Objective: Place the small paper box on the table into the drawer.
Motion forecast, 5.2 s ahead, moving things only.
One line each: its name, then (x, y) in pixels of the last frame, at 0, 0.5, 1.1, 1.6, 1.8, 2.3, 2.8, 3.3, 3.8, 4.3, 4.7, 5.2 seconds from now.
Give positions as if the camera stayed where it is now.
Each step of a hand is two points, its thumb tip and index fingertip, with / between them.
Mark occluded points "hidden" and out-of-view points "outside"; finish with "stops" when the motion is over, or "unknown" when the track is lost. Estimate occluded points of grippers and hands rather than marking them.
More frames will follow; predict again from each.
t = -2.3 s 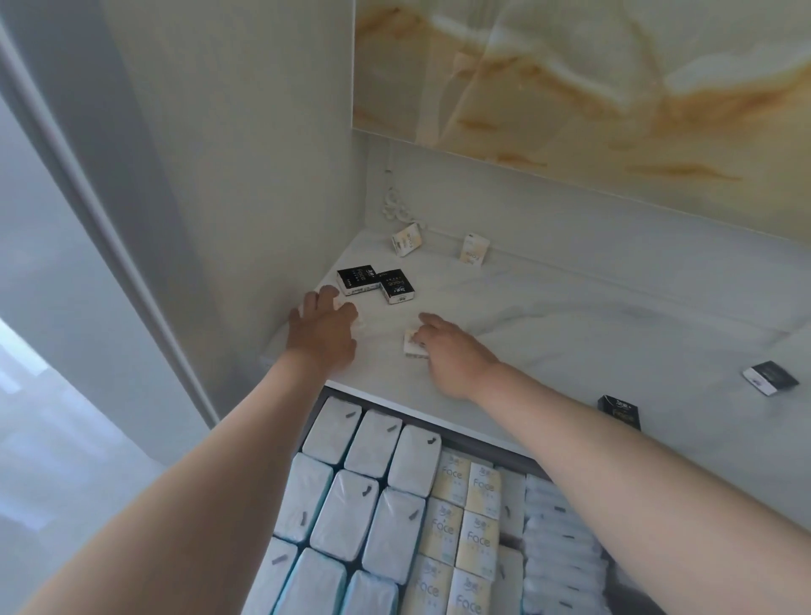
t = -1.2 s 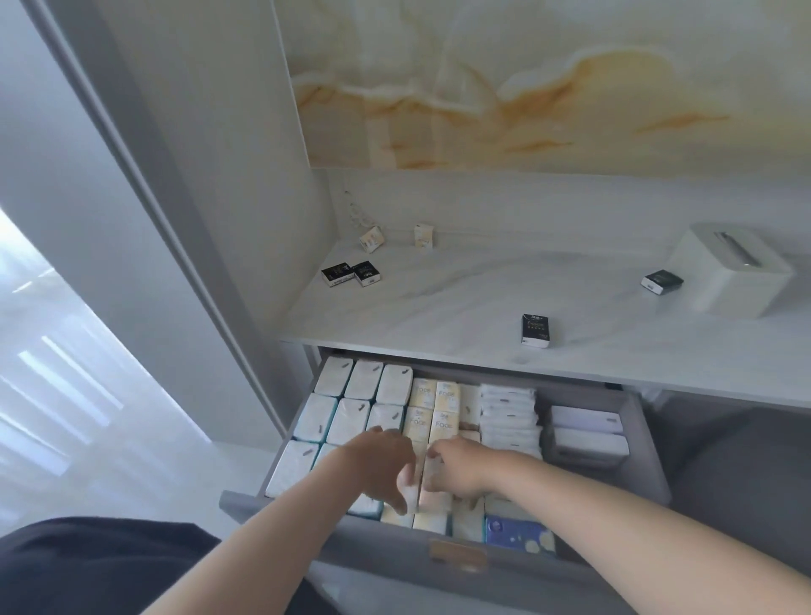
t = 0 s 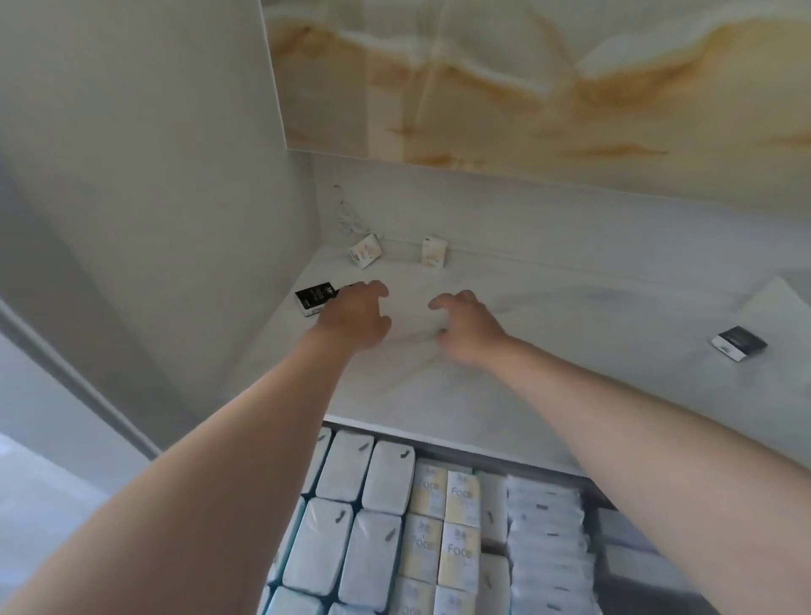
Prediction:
yellow-white pocket tissue pack: (365, 250) (371, 248) (408, 284) (419, 331) (427, 357) (427, 507) (405, 611) stops
yellow-white pocket tissue pack: (433, 252) (428, 252) (455, 313) (459, 337) (467, 373) (453, 552) outside stops
black pocket tissue pack: (316, 298) (316, 298) (316, 298) (316, 298) (316, 298) (316, 298) (316, 298) (316, 298) (316, 298) (394, 284) (519, 305) (493, 318)
black pocket tissue pack: (358, 300) (358, 300) (358, 300) (358, 300) (358, 300) (358, 300) (358, 300) (358, 300) (358, 300) (422, 296) (544, 325) (512, 337)
black pocket tissue pack: (590, 410) (590, 410) (590, 410) (590, 410) (590, 410) (590, 410) (590, 410) (590, 410) (593, 378) (596, 352) (644, 341) (548, 359)
black pocket tissue pack: (739, 342) (739, 342) (739, 342) (739, 342) (739, 342) (739, 342) (739, 342) (739, 342) (739, 342) (739, 342) (747, 341) (613, 323)
left hand: (386, 315)/(385, 290) (372, 256)/(360, 234) (390, 280)/(392, 262) (415, 349)/(422, 308) (422, 379)/(429, 336) (420, 545)/(443, 474) outside/(428, 559) (418, 609)/(435, 552) (385, 348)/(372, 309) (449, 326)/(440, 307) (553, 360)/(562, 312) (518, 343)/(518, 314)
right hand: (443, 333)/(431, 305) (433, 270)/(434, 238) (466, 302)/(428, 294) (460, 345)/(456, 315) (469, 384)/(464, 348) (452, 587)/(454, 527) outside/(444, 579) (485, 591)/(456, 544) (551, 400)/(555, 364) (586, 358)/(603, 321) (648, 362)/(661, 334) (560, 375)/(562, 343)

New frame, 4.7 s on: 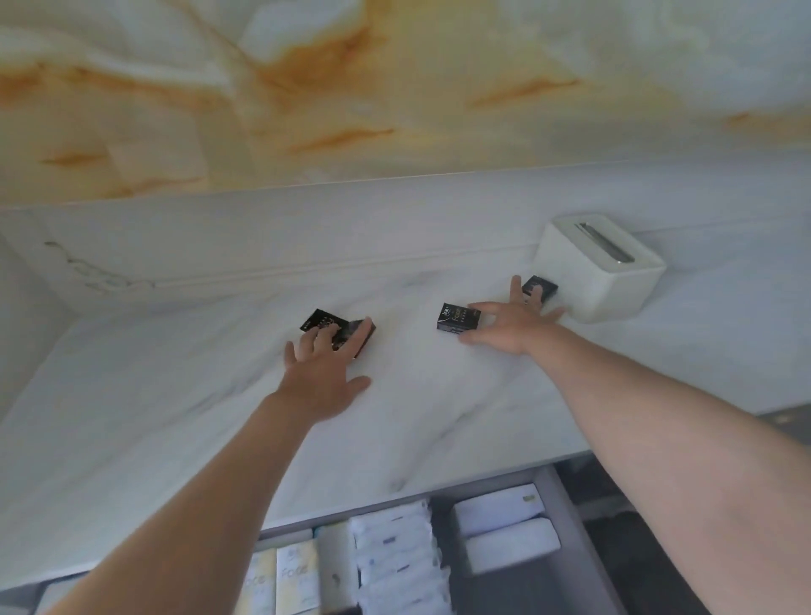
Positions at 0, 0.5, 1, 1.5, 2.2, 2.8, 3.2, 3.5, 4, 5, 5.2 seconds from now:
black pocket tissue pack: (323, 323) (300, 346) (256, 376) (202, 413) (202, 413) (202, 413) (202, 413) (202, 413) (211, 429) outside (247, 609)
black pocket tissue pack: (357, 335) (332, 356) (261, 411) (263, 397) (263, 397) (263, 397) (263, 397) (263, 397) (282, 418) (299, 574) (305, 563)
black pocket tissue pack: (457, 318) (367, 371) (276, 464) (287, 460) (249, 597) outside outside stops
black pocket tissue pack: (540, 289) (422, 311) (336, 380) (336, 397) (299, 542) outside outside stops
left hand: (369, 373)/(364, 318) (325, 369)/(322, 333) (231, 425)/(227, 387) (257, 462)/(282, 407) outside/(251, 595) outside outside (188, 483)/(205, 467) (164, 455)/(198, 412) outside outside/(248, 611)
right hand: (460, 340)/(471, 306) (378, 387)/(377, 349) (291, 496)/(279, 423) (364, 409)/(330, 375) (308, 582)/(302, 545) outside/(288, 602) outside (273, 470)/(249, 462) (293, 456)/(265, 426) outside/(262, 573) outside/(287, 534)

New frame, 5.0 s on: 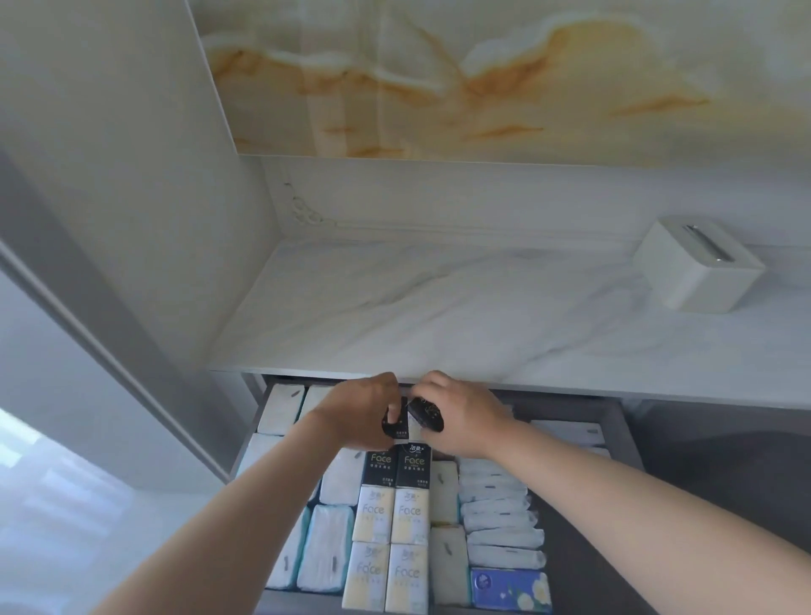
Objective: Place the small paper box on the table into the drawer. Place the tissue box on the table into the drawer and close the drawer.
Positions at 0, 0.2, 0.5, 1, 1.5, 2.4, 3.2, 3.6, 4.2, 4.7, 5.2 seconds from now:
black pocket tissue pack: (395, 421) (395, 420) (393, 420) (397, 425) hidden hidden (419, 421) stops
black pocket tissue pack: (424, 415) (424, 416) (417, 418) (420, 424) hidden hidden (447, 422) stops
cream plastic tissue box: (698, 264) (698, 264) (698, 264) (698, 264) (698, 264) (652, 301) (626, 398) (628, 502) (612, 543) (605, 550) (625, 551)
left hand: (389, 434)/(395, 421) (377, 426)/(395, 421) (378, 418)/(398, 399) (392, 413)/(409, 404) (597, 317)/(598, 297) (659, 281)/(654, 253) (650, 373)/(587, 311) (649, 498)/(592, 412) (618, 516)/(565, 459) (593, 525)/(571, 465) (618, 568)/(594, 492)
right hand: (424, 431)/(410, 398) (415, 430)/(420, 389) (417, 421)/(423, 389) (448, 416)/(420, 396) (662, 295)/(638, 277) (695, 284)/(676, 266) (665, 416)/(683, 332) (665, 546)/(660, 421) (637, 567)/(633, 502) (620, 569)/(595, 486) (585, 578)/(564, 505)

